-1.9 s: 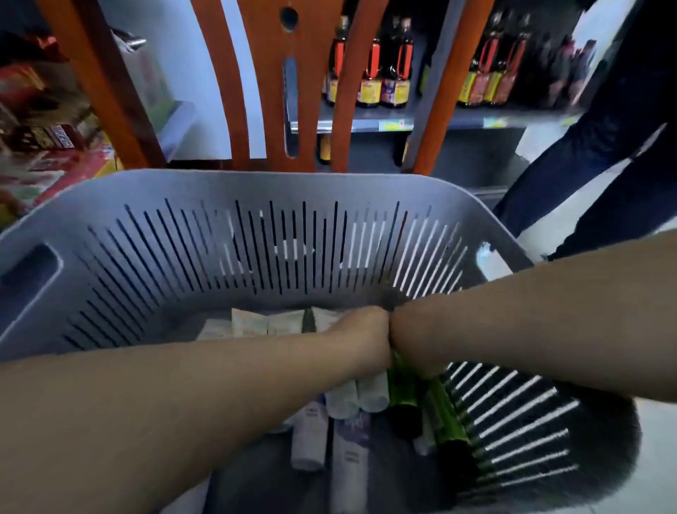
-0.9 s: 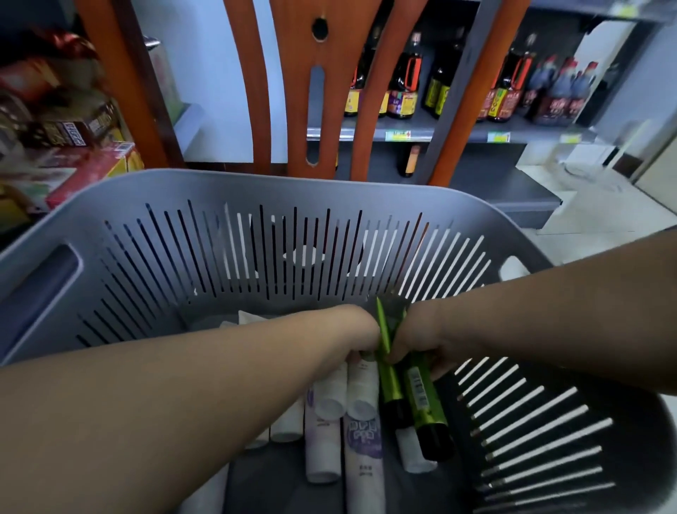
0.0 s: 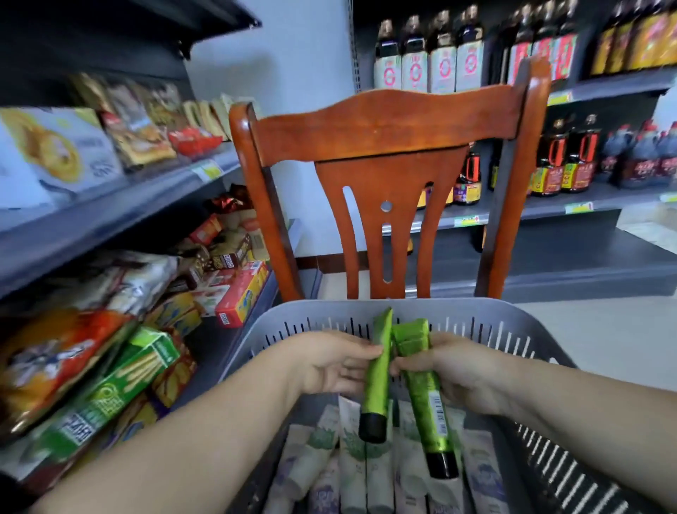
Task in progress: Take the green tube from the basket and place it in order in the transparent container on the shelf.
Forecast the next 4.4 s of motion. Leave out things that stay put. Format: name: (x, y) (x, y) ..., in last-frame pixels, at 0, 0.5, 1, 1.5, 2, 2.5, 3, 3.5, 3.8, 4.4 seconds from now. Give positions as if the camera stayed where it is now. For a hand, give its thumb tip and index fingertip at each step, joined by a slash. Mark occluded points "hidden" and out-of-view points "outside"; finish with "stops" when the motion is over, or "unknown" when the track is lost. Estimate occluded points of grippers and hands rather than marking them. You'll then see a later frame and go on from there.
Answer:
green tube with black cap: (378, 376) (119, 377) hidden hidden hidden hidden hidden hidden hidden hidden
green tube with black cap: (425, 397) (235, 416) hidden hidden hidden hidden hidden hidden hidden hidden
left hand: (386, 351)/(393, 358) (127, 327)/(131, 320) unknown
right hand: (393, 380)/(387, 370) (168, 322)/(163, 335) unknown

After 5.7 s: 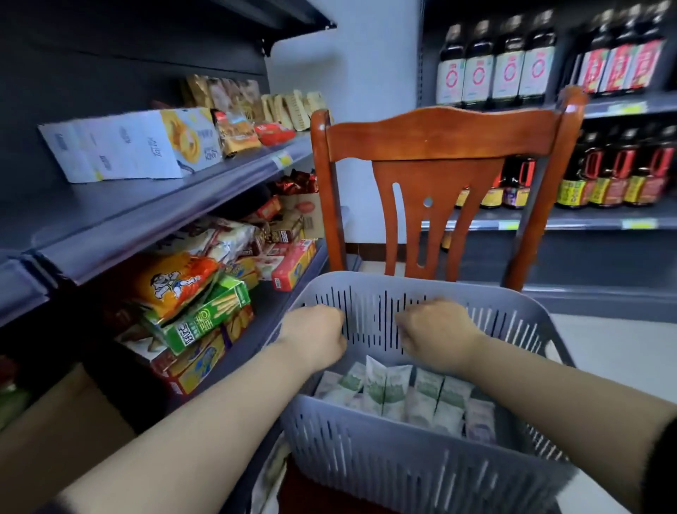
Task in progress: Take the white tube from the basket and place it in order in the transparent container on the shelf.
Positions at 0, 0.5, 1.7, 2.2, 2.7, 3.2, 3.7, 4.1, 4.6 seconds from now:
white tube with green leaf print: (424, 397) (424, 397) (433, 436) (425, 438) (374, 369) hidden hidden hidden hidden
white tube with green leaf print: (452, 405) hidden (463, 448) (450, 445) (406, 382) outside hidden hidden hidden
left hand: (338, 327)/(332, 328) (335, 432)/(328, 417) (439, 429)/(430, 430) (443, 439)/(434, 436) (377, 365)/(386, 356) outside unknown
right hand: (404, 323)/(411, 329) (432, 411)/(443, 410) (455, 446)/(468, 446) (448, 450)/(452, 451) (400, 382)/(382, 379) outside unknown

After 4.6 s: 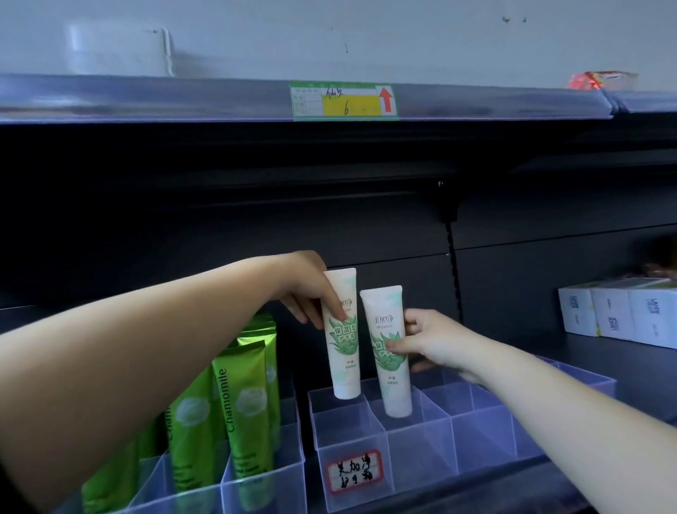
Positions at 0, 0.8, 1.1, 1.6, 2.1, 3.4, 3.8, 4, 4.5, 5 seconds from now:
white tube with green leaf print: (342, 334) (323, 381) (346, 403) stops
white tube with green leaf print: (388, 351) (401, 373) stops
left hand: (344, 320)/(340, 310) (328, 324)/(310, 313) (418, 293)/(413, 295) outside unknown
right hand: (383, 345)/(378, 331) (429, 317)/(421, 308) (575, 295)/(594, 311) outside unknown

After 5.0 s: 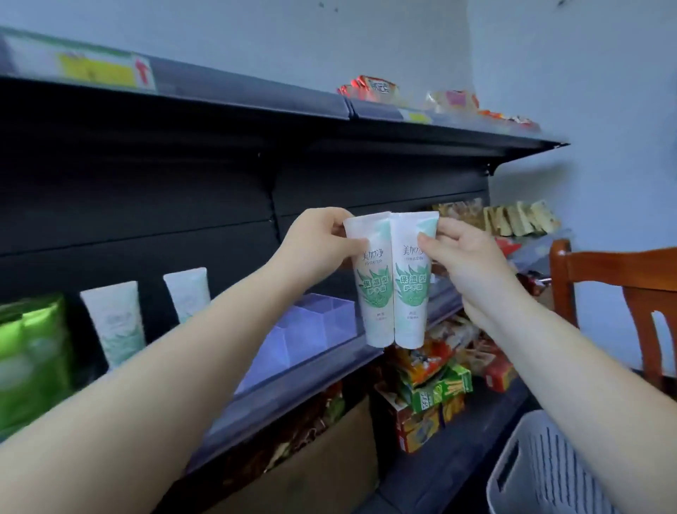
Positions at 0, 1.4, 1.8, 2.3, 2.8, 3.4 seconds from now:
white tube with green leaf print: (373, 280) (236, 291) (239, 308) (233, 309) stops
white tube with green leaf print: (413, 280) (271, 289) (269, 297) stops
left hand: (361, 248)/(365, 244) (230, 262)/(223, 258) (229, 276)/(224, 275) (226, 281)/(217, 275) (241, 219)/(237, 231) (507, 371)/(499, 370)
right hand: (416, 237)/(406, 224) (271, 261)/(264, 252) (268, 268)/(262, 261) (268, 269)/(260, 260) (316, 227)/(313, 229) (567, 374)/(583, 382)

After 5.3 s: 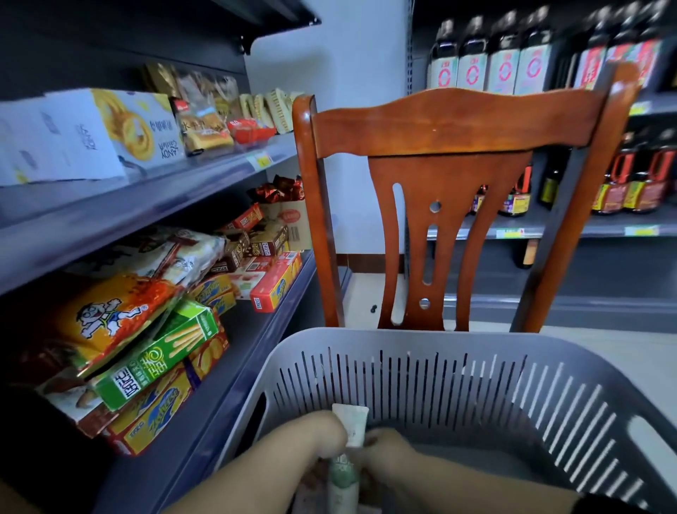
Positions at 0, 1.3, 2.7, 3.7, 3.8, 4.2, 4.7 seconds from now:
white tube with green leaf print: (345, 462) hidden hidden outside hidden hidden hidden

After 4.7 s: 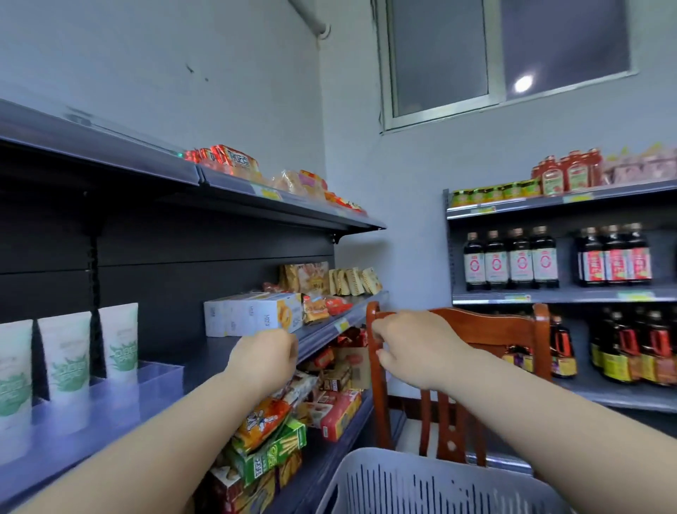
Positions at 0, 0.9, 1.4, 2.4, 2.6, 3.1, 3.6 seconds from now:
white tube with purple print: hidden outside outside outside outside outside (391, 440)
white tube with purple print: hidden outside outside outside outside outside (414, 459)
left hand: (283, 347)/(290, 353) (408, 481)/(409, 489) outside outside outside outside (405, 438)/(404, 421)
right hand: (372, 336)/(376, 336) (476, 499)/(481, 504) outside outside outside outside (420, 445)/(414, 424)

